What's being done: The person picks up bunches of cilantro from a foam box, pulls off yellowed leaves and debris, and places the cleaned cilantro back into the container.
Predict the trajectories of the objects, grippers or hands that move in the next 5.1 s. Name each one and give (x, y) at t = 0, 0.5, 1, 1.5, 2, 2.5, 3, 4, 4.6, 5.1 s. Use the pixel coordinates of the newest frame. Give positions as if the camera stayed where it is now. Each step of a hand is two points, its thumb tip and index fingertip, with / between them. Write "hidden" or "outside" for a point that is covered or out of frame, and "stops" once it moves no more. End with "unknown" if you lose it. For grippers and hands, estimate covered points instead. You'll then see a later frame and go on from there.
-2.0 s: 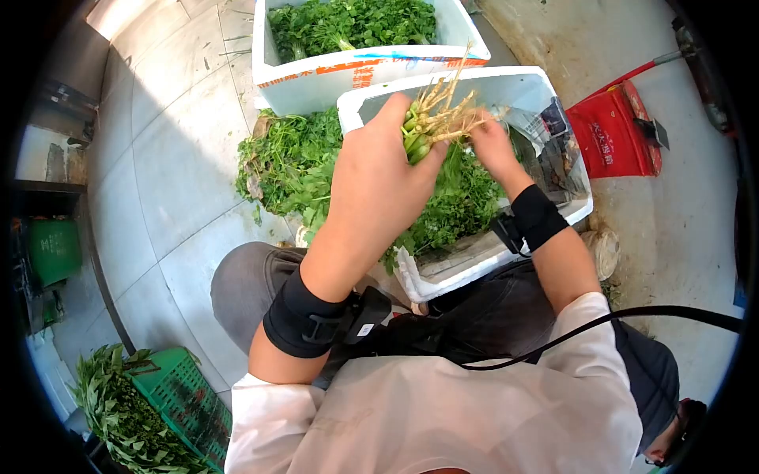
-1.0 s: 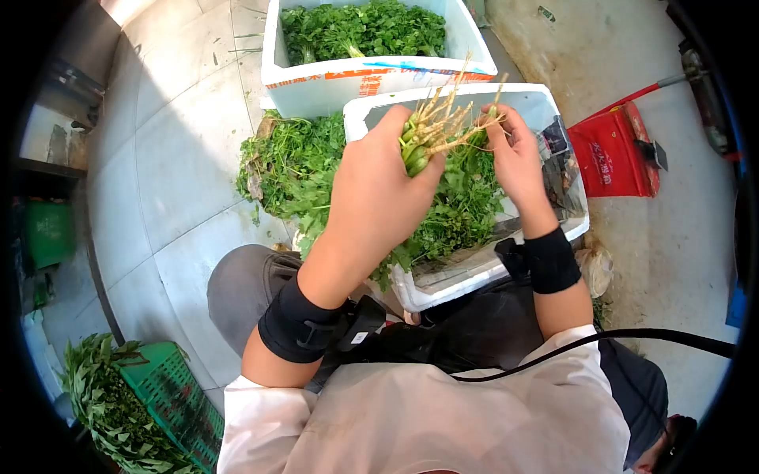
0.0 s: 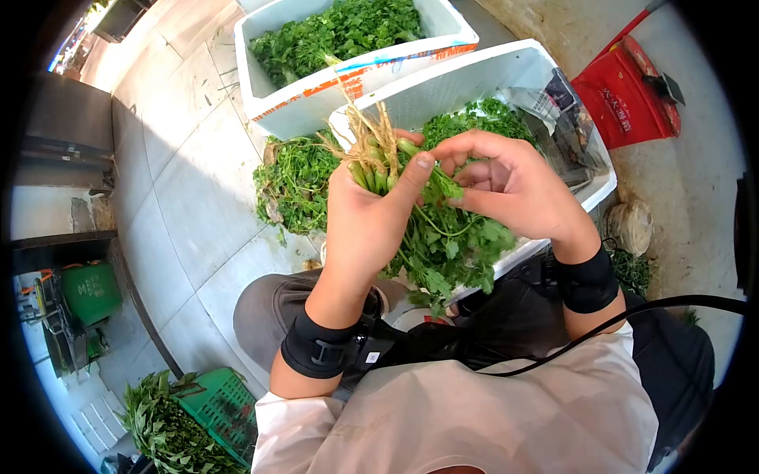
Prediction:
bunch of cilantro with roots: (425, 207) (421, 208) (423, 205) (435, 212) (441, 213) (450, 224) (459, 258) (432, 223) (422, 204) (429, 213)
left hand: (422, 149)/(415, 146) (422, 158)/(413, 156) (424, 157)/(418, 166) (433, 160)/(429, 174) (435, 158)/(440, 165) (453, 180)/(451, 180) (478, 243)/(478, 230) (444, 180)/(431, 175) (420, 158)/(410, 150) (431, 167)/(425, 156)
right hand: (458, 198)/(434, 155) (475, 165)/(458, 153) (458, 169)/(458, 156) (462, 173)/(461, 161) (463, 180)/(457, 165) (470, 178)/(463, 163) (485, 132)/(474, 118) (468, 147)/(441, 146) (463, 176)/(447, 158) (460, 196)/(453, 173)

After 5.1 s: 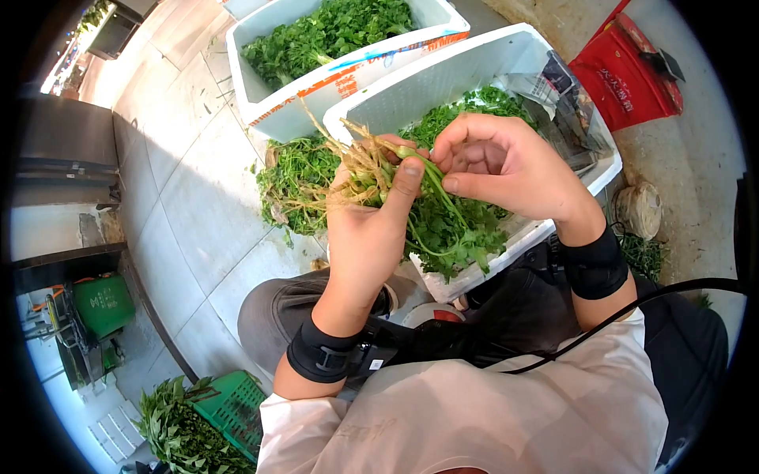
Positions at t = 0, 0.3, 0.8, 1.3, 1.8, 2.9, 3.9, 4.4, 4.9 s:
bunch of cilantro with roots: (417, 204) (432, 197) (465, 178) (471, 183) (459, 179) (445, 185) (452, 201) (467, 197) (471, 197)
left hand: (415, 156)/(408, 145) (433, 155)/(429, 142) (468, 140)/(461, 123) (471, 145)/(464, 126) (465, 150)/(463, 136) (461, 150)/(461, 139) (467, 159)/(462, 151) (474, 145)/(475, 137) (480, 147)/(482, 148)
right hand: (450, 184)/(440, 161) (469, 164)/(462, 144) (510, 149)/(494, 136) (507, 156)/(502, 138) (503, 153)/(501, 134) (501, 160)/(496, 145) (502, 152)/(492, 135) (506, 146)/(494, 132) (506, 142)/(494, 126)

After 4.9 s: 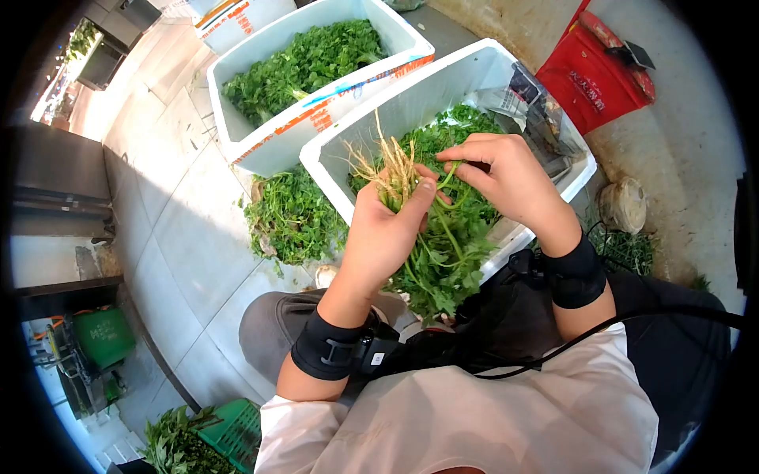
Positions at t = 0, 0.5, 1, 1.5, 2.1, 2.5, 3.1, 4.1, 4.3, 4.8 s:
bunch of cilantro with roots: (427, 223) (418, 220) (418, 217) (413, 216) (425, 221) (430, 229) (434, 235) (408, 223) (410, 226) (432, 232)
left hand: (431, 176)/(435, 176) (413, 164)/(419, 163) (414, 163)/(417, 164) (418, 166)/(428, 166) (427, 171)/(435, 162) (440, 186)/(446, 186) (439, 188)/(443, 187) (399, 166)/(408, 167) (408, 168)/(412, 175) (454, 197)/(454, 185)
right hand: (459, 166)/(447, 153) (468, 173)/(451, 152) (447, 183)/(438, 164) (445, 188)/(433, 175) (445, 174)/(441, 160) (443, 162)/(441, 150) (442, 149)/(428, 125) (441, 195)/(431, 183) (436, 196)/(427, 186) (436, 152)/(437, 152)

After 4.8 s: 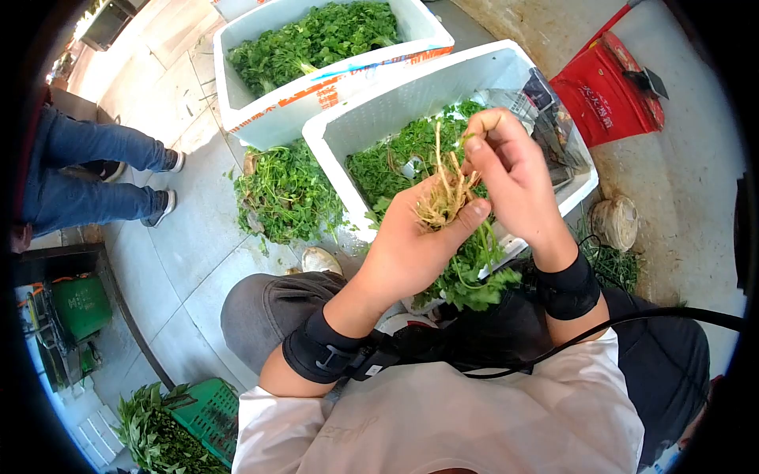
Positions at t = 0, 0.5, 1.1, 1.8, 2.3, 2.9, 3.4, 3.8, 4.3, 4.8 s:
bunch of cilantro with roots: (453, 228) (424, 212) (415, 212) (426, 210) (423, 208) (438, 227) (439, 232) (405, 213) (420, 211) (419, 208)
single cilantro plant with long root: hidden hidden (480, 157) (499, 144) (489, 151) (488, 167) (492, 160) (521, 118) hidden hidden
left hand: (482, 194)/(481, 183) (428, 154)/(430, 162) (449, 198)/(439, 177) (460, 195)/(449, 192) (444, 184)/(440, 162) (471, 219)/(473, 200) (475, 220)/(475, 208) (436, 169)/(429, 163) (439, 160)/(433, 170) (432, 156)/(425, 149)
right hand: (466, 145)/(467, 145) (449, 192)/(437, 182) (488, 131)/(467, 125) (526, 106)/(507, 95) (488, 136)/(484, 118) (485, 145)/(472, 127) (490, 133)/(480, 118) (524, 103)/(523, 90) (436, 190)/(420, 173) (425, 188)/(433, 166)

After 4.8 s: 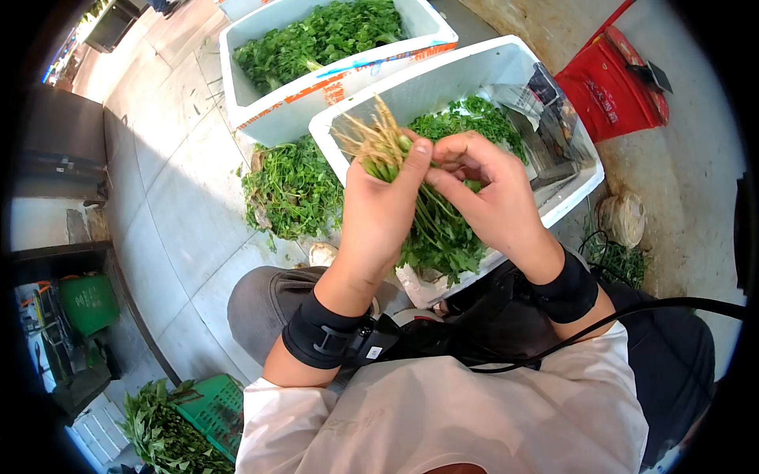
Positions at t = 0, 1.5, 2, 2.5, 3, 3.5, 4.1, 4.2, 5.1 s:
bunch of cilantro with roots: (420, 196) (425, 201) (408, 194) (420, 186) (421, 184) (375, 183) (372, 187) (376, 184) (390, 173)
left hand: (431, 144)/(425, 138) (444, 165)/(435, 149) (439, 177)/(429, 156) (403, 125)/(410, 128) (443, 148)/(450, 136) (404, 136)/(404, 151) (399, 179)/(381, 162) (399, 179)/(381, 163) (411, 169)/(395, 157)
right hand: (426, 176)/(433, 154) (453, 185)/(444, 161) (534, 99)/(530, 76) (418, 224)/(418, 147) (421, 218)/(411, 157) (484, 110)/(467, 109) (426, 172)/(413, 162) (419, 171)/(410, 159) (442, 198)/(442, 195)

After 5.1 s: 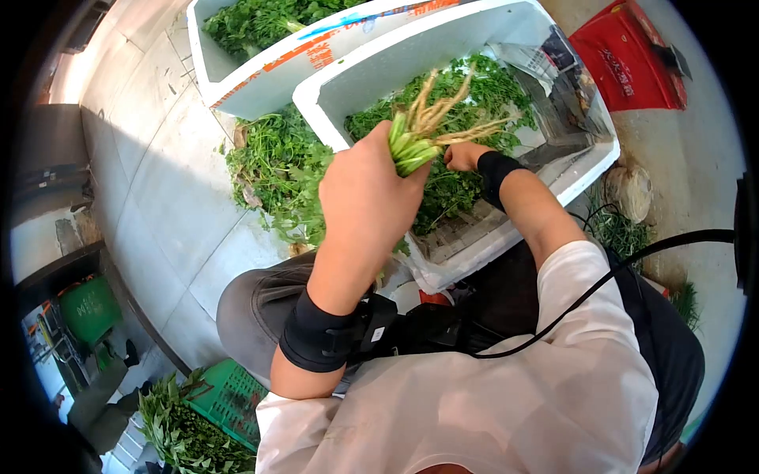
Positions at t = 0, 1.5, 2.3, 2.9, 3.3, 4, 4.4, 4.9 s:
bunch of cilantro with roots: (397, 156) (465, 133) (489, 156) (482, 150) (483, 150) (488, 155) (496, 161) (498, 164)
single leafy cilantro plant: hidden (565, 110) (530, 172) hidden hidden hidden hidden hidden
left hand: (423, 153)/(403, 136) (506, 114)/(487, 95) (520, 139)/(513, 114) (494, 109)/(486, 104) (496, 113)/(489, 109) (506, 124)/(496, 110) (524, 150)/(520, 134) (518, 141)/(512, 130)
right hand: (447, 167)/(446, 162) (594, 86)/(612, 40) (533, 143)/(529, 83) (549, 143)/(537, 129) (530, 149)/(529, 124) (535, 145)/(531, 122) (544, 133)/(545, 113) (574, 105)/(569, 78)

